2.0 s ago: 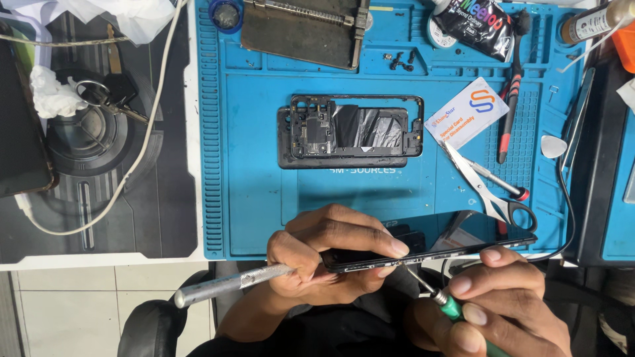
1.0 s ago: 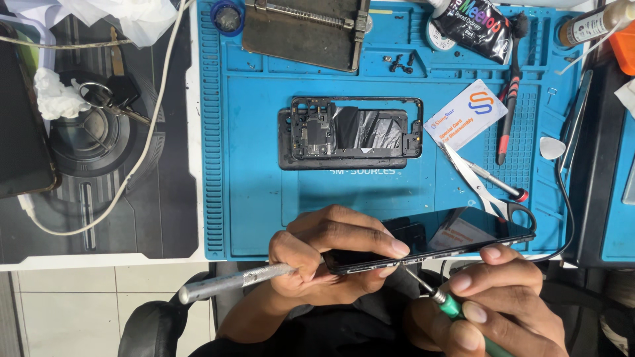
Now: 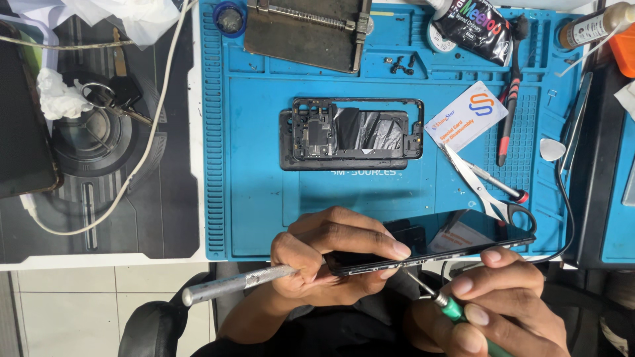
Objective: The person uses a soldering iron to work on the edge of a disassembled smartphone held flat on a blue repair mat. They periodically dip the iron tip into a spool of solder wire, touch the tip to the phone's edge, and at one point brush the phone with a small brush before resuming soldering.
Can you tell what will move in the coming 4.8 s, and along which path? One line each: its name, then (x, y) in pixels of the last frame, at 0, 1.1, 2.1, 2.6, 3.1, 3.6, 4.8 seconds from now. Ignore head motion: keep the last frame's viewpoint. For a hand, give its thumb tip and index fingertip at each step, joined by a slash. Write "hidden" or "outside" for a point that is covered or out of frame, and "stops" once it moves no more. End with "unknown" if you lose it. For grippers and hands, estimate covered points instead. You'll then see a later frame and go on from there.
black smartphone screen assembly: (432, 244) (433, 244) (385, 225) (384, 222) (386, 224) (381, 213) (381, 220)
green-handled soldering iron: (461, 317) (488, 322) (456, 234) (445, 229) (439, 220) stops
silver craft knife: (247, 281) (251, 276) (246, 238) (266, 211) (310, 191) (336, 203) (329, 209)
left hand: (393, 265)/(321, 254) (393, 260)/(325, 249) (352, 205)/(299, 194) (355, 201)/(301, 181) (362, 204)/(315, 182) (357, 204)/(319, 187) (349, 213)/(314, 197)
right hand: (457, 325)/(481, 310) (494, 316)/(505, 302) (409, 223)/(439, 223) (409, 213)/(431, 215) (404, 209)/(424, 205) (401, 207)/(424, 198) (401, 209)/(426, 199)

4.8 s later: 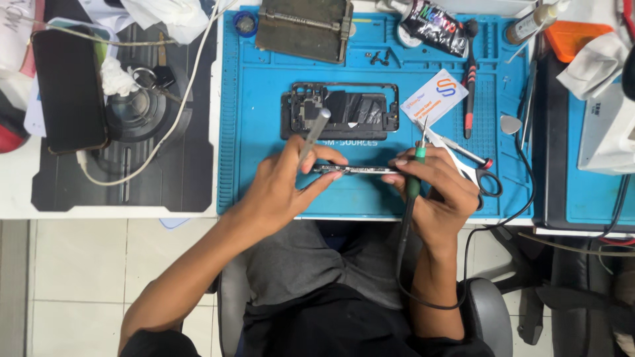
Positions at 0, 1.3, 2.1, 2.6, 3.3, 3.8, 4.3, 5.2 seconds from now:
black smartphone screen assembly: (359, 170) (362, 195) stops
green-handled soldering iron: (414, 180) (498, 178) (611, 175) outside (605, 177) (600, 170) (597, 161) (446, 177)
silver craft knife: (312, 140) (330, 218) (478, 129) (491, 123) stops
orange solder wire spool: hidden hidden hidden hidden hidden hidden outside (322, 132)
left hand: (337, 179)/(307, 160) (334, 235)/(323, 203) (442, 114)/(459, 108) outside outside unknown
right hand: (382, 175)/(400, 161) (471, 153)/(479, 140) (614, 171)/(602, 156) outside/(632, 178) (596, 179)/(587, 158) (592, 166)/(582, 151) (592, 157)/(574, 135) (467, 209)/(468, 140)

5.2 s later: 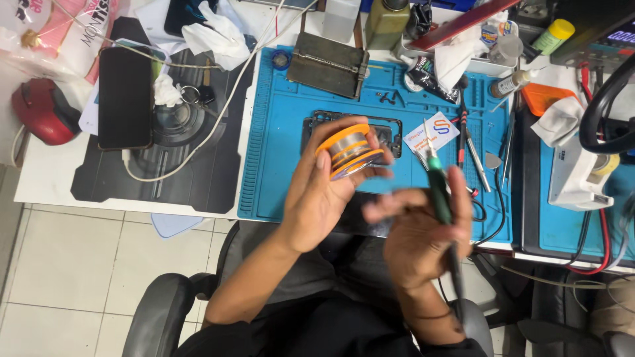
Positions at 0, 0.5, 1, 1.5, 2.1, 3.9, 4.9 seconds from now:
green-handled soldering iron: (442, 198) (510, 242) (493, 229) (491, 223) (502, 213) (372, 200) (280, 225)
orange solder wire spool: (350, 152) (362, 163) (382, 182) (381, 180) (349, 161) (283, 149) (283, 149)
large crumpled white tissue: (217, 38) (217, 38) (217, 38) (217, 38) (217, 38) hidden (235, 183)
left hand: (329, 162)/(360, 135) (348, 174)/(371, 149) (379, 209)/(391, 181) (374, 209)/(391, 182) (346, 180)/(349, 151) unknown
right hand: (457, 223)/(459, 171) (517, 259)/(519, 233) (497, 239)/(494, 217) (496, 233)/(490, 213) (511, 221)/(502, 203) (375, 209)/(376, 188) (271, 213)/(275, 215)

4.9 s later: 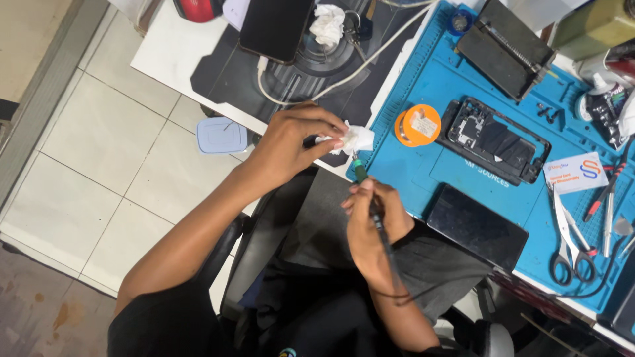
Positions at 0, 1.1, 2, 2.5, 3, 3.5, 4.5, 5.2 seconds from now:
green-handled soldering iron: (372, 201) (370, 202) (575, 278) outside outside outside outside outside
orange solder wire spool: (418, 125) (418, 125) (418, 125) (416, 127) (414, 129) (613, 228) outside outside
large crumpled white tissue: (349, 140) (350, 138) (367, 81) (381, 82) stops
left hand: (338, 144)/(340, 131) (333, 136)/(342, 121) (338, 98)/(347, 96) (486, 121)/(496, 100) (415, 157)/(429, 120) (601, 258)/(612, 247) (613, 282)/outside (618, 290)/outside
right hand: (368, 186)/(369, 189) (360, 188)/(370, 177) (605, 289)/(585, 276) outside outside outside outside outside

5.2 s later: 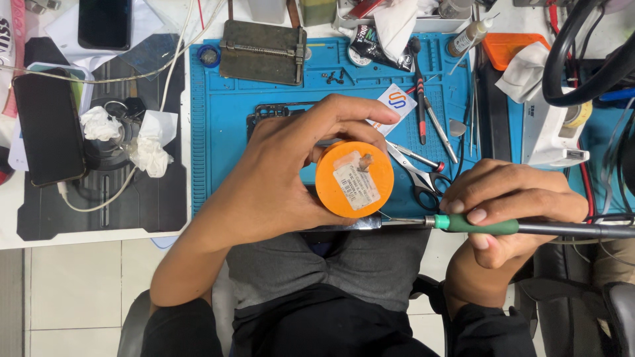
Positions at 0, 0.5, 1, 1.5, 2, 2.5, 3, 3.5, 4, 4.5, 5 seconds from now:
black smartphone screen assembly: (335, 224) (335, 224) (335, 224) (335, 224) (335, 224) (335, 224) (335, 224) (335, 224) (335, 224) (335, 224) (313, 211)
green-handled soldering iron: (491, 225) (491, 225) (489, 227) (488, 225) (488, 225) (487, 222) (487, 223) (487, 223) (504, 210) (496, 185) (468, 245)
orange solder wire spool: (354, 179) (353, 181) (354, 183) (355, 183) (356, 182) (355, 183) (356, 182) (356, 183) (237, 97) (215, 110) (215, 110)
left hand: (375, 216)/(386, 118) (371, 222)/(383, 124) (373, 220)/(385, 126) (373, 221)/(385, 130) (376, 220)/(385, 131) (376, 220)/(383, 131) (376, 219)/(385, 131) (378, 218)/(387, 131) (257, 113)/(241, 68) (243, 140)/(220, 93) (295, 230)/(300, 213)
right hand: (473, 240)/(479, 210) (472, 239)/(480, 209) (471, 240)/(479, 212) (469, 240)/(477, 211) (470, 240)/(476, 212) (468, 239)/(477, 208) (469, 237)/(476, 210) (469, 237)/(476, 210) (487, 220)/(495, 192) (483, 199)/(486, 173) (458, 250)/(471, 230)

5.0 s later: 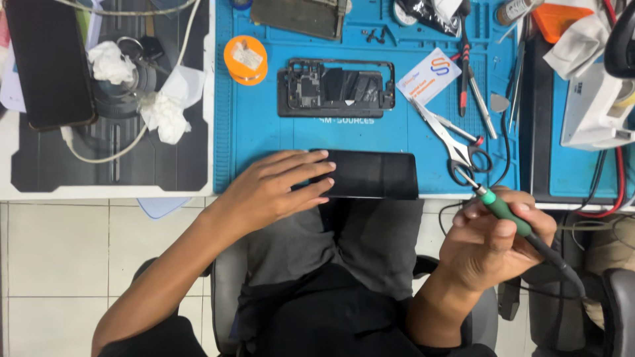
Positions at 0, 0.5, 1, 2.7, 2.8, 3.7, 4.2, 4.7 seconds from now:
black smartphone screen assembly: (361, 175) (379, 119) (374, 125) stops
green-handled soldering iron: (514, 221) (420, 199) (406, 217) (404, 213) stops
left hand: (322, 200)/(330, 181) (332, 159)/(334, 136) (338, 166)/(335, 145) stops
right hand: (505, 225)/(515, 206) (412, 192)/(424, 186) (404, 211)/(413, 207) (394, 207)/(406, 203) stops

